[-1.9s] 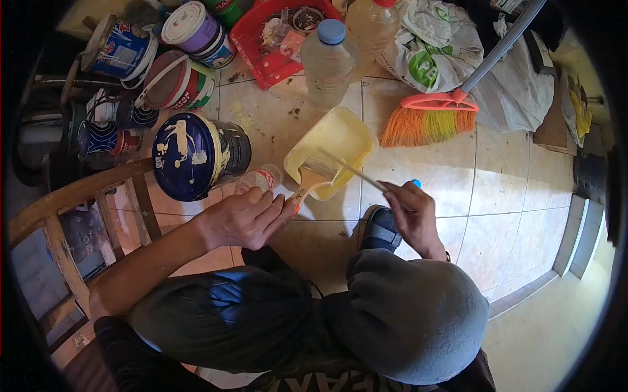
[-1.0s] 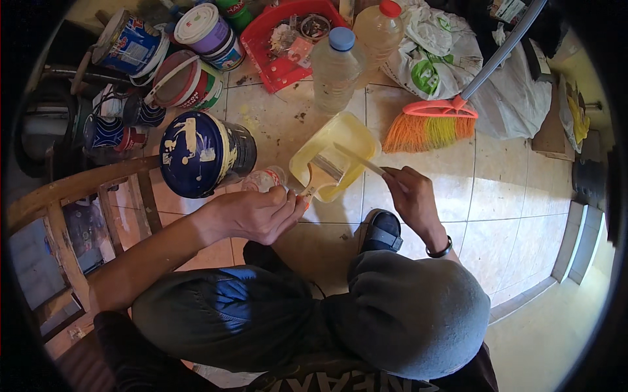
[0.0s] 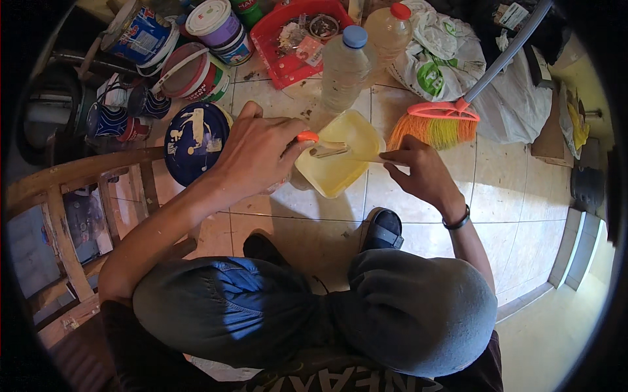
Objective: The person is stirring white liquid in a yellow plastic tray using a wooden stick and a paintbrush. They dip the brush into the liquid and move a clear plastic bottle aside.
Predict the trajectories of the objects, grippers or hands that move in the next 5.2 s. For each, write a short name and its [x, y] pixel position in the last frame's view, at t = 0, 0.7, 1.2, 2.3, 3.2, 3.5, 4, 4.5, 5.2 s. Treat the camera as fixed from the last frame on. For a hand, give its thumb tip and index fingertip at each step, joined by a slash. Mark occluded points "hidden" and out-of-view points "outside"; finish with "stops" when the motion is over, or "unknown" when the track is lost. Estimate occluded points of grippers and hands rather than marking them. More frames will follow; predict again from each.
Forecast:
paintbrush with orange-tipped wooden handle: [322, 147] [319, 144] [315, 143] [319, 140] [315, 132] [312, 126] [313, 120] [314, 122] [315, 125]
wooden stirring stick: [373, 161] [373, 151] [357, 180] [363, 166] [341, 160] [368, 137] [323, 176] [365, 163] [361, 163]
left hand: [298, 146]/[302, 132] [307, 142]/[299, 134] [307, 143]/[297, 135] [305, 145]/[299, 133] [305, 134]/[294, 127] [293, 131]/[292, 120] [301, 123]/[290, 112] [300, 123]/[294, 114] [300, 127]/[294, 117]
right hand: [391, 168]/[384, 157] [381, 160]/[384, 158] [365, 186]/[360, 180] [374, 170]/[374, 165] [349, 163]/[346, 158] [377, 138]/[378, 136] [328, 188]/[335, 183] [379, 168]/[375, 164] [371, 178]/[369, 170]

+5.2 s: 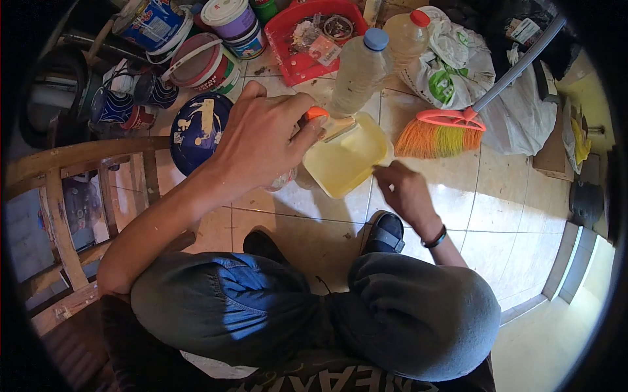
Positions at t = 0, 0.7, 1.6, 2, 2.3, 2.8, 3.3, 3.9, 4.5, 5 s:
wooden stirring stick: [370, 166] [381, 161] [380, 165] [365, 188] [359, 159] [353, 179] [329, 175] [327, 173] [349, 187] [382, 148]
left hand: [316, 124]/[311, 114] [313, 136]/[309, 125] [315, 138]/[310, 126] [314, 136]/[307, 123] [319, 130]/[314, 119] [318, 128]/[314, 119] [316, 129]/[314, 119] [319, 132]/[314, 121] [320, 132]/[312, 121] [324, 134]/[314, 120]
right hand: [378, 180]/[377, 173] [392, 172]/[391, 168] [389, 179]/[388, 175] [372, 197]/[370, 190] [366, 171]/[368, 170] [369, 190]/[365, 181] [350, 194]/[348, 187] [344, 189]/[337, 180] [359, 193]/[358, 185] [393, 158]/[396, 157]

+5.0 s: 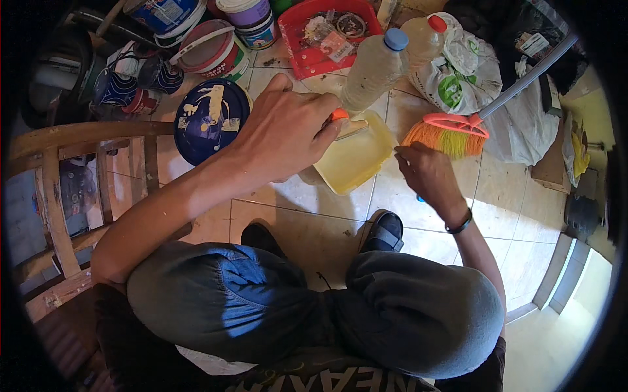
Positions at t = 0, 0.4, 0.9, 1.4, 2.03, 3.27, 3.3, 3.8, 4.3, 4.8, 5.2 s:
paintbrush with orange-tipped wooden handle: [346, 124] [349, 133] [346, 130] [347, 156] [331, 165] [325, 167] [325, 167] [330, 168] [327, 175] [330, 168] [319, 165]
wooden stirring stick: [391, 147] [361, 181] [389, 144] [377, 167] [387, 160] [355, 160] [354, 163] [370, 167] [363, 174] [386, 156] [369, 149]
left hand: [339, 128]/[330, 113] [339, 133]/[333, 121] [340, 128]/[328, 122] [335, 155]/[333, 147] [308, 172]/[318, 164] [300, 172]/[309, 167] [299, 172]/[308, 167] [305, 172]/[309, 168] [312, 171]/[311, 172] [309, 171]/[312, 167] [297, 165]/[301, 160]
right hand: [401, 158]/[403, 157] [370, 188]/[369, 181] [396, 156]/[397, 152] [381, 184]/[381, 171] [391, 181]/[389, 168] [374, 183]/[372, 175] [372, 188]/[369, 178] [386, 183]/[382, 176] [382, 187]/[384, 184] [400, 175]/[399, 171] [380, 165]/[382, 161]

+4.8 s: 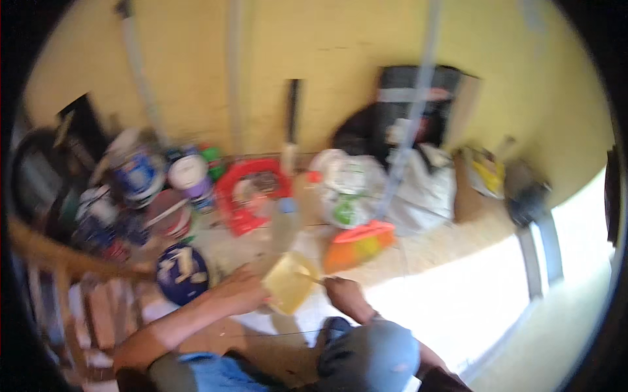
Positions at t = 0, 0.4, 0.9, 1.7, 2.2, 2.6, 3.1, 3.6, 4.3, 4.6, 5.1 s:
paintbrush with orange-tipped wooden handle: [271, 299] [263, 299] [258, 293] [265, 296] [263, 298] [267, 298] [268, 298] [270, 300] stops
wooden stirring stick: [313, 279] [298, 278] [286, 272] [291, 272] [282, 284] [292, 282] [292, 292] [304, 266] [304, 297] [305, 269] [312, 288]
left hand: [257, 305]/[258, 301] [247, 302]/[250, 298] [243, 293]/[244, 288] [247, 296]/[251, 291] [248, 303]/[250, 297] [248, 313]/[254, 300] [250, 306]/[258, 297] [253, 305]/[257, 302] [258, 299]/[257, 301] [257, 296]/[258, 299] [260, 299]/[262, 302]
right hand: [328, 288]/[327, 286] [310, 287]/[311, 284] [298, 282]/[299, 280] [300, 282]/[302, 280] [296, 294]/[296, 291] [306, 294]/[305, 290] [309, 299]/[310, 297] [318, 272]/[320, 272] [313, 294]/[315, 294] [316, 270]/[318, 269] [321, 290]/[327, 292]

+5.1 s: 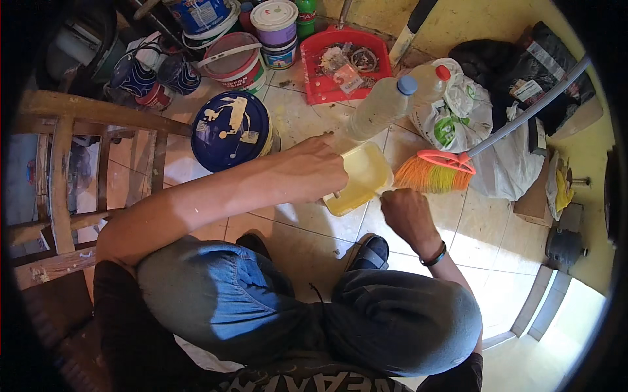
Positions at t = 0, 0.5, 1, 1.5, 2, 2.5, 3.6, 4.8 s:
wooden stirring stick: [378, 194] [391, 178] [371, 180] [365, 171] [361, 180] [360, 172] [353, 172] [363, 161]
left hand: [321, 185]/[320, 189] [329, 184]/[328, 185] [308, 174]/[318, 171] [321, 180]/[325, 176] [316, 179]/[321, 175] [314, 181]/[321, 176] [316, 181]/[320, 178] [312, 186]/[310, 181]
right hand: [387, 201]/[391, 207] [400, 190]/[396, 189] [358, 200]/[361, 194] [364, 191]/[365, 182] [353, 202]/[355, 192] [357, 192]/[363, 181] [349, 197]/[353, 183] [361, 184]/[366, 172]

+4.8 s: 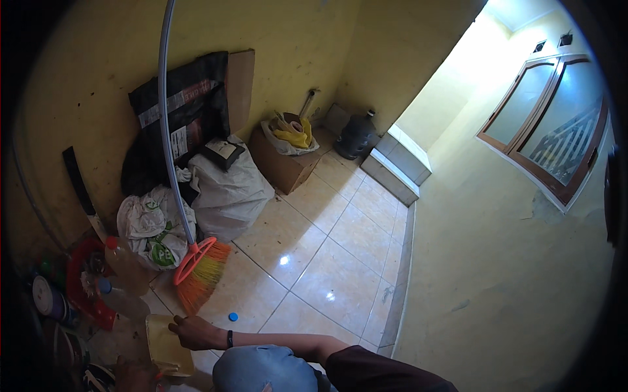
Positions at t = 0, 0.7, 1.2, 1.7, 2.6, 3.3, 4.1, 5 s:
wooden stirring stick: [167, 326] [171, 323] [173, 341] [177, 333] [176, 343] [177, 346] [177, 336] [174, 353]
right hand: [184, 338]/[176, 329] [187, 336]/[180, 327] [190, 350]/[182, 342] [192, 342]/[186, 334] [192, 351]/[185, 344] [192, 353]/[186, 345] [190, 341]/[189, 338] [188, 353]/[187, 350]

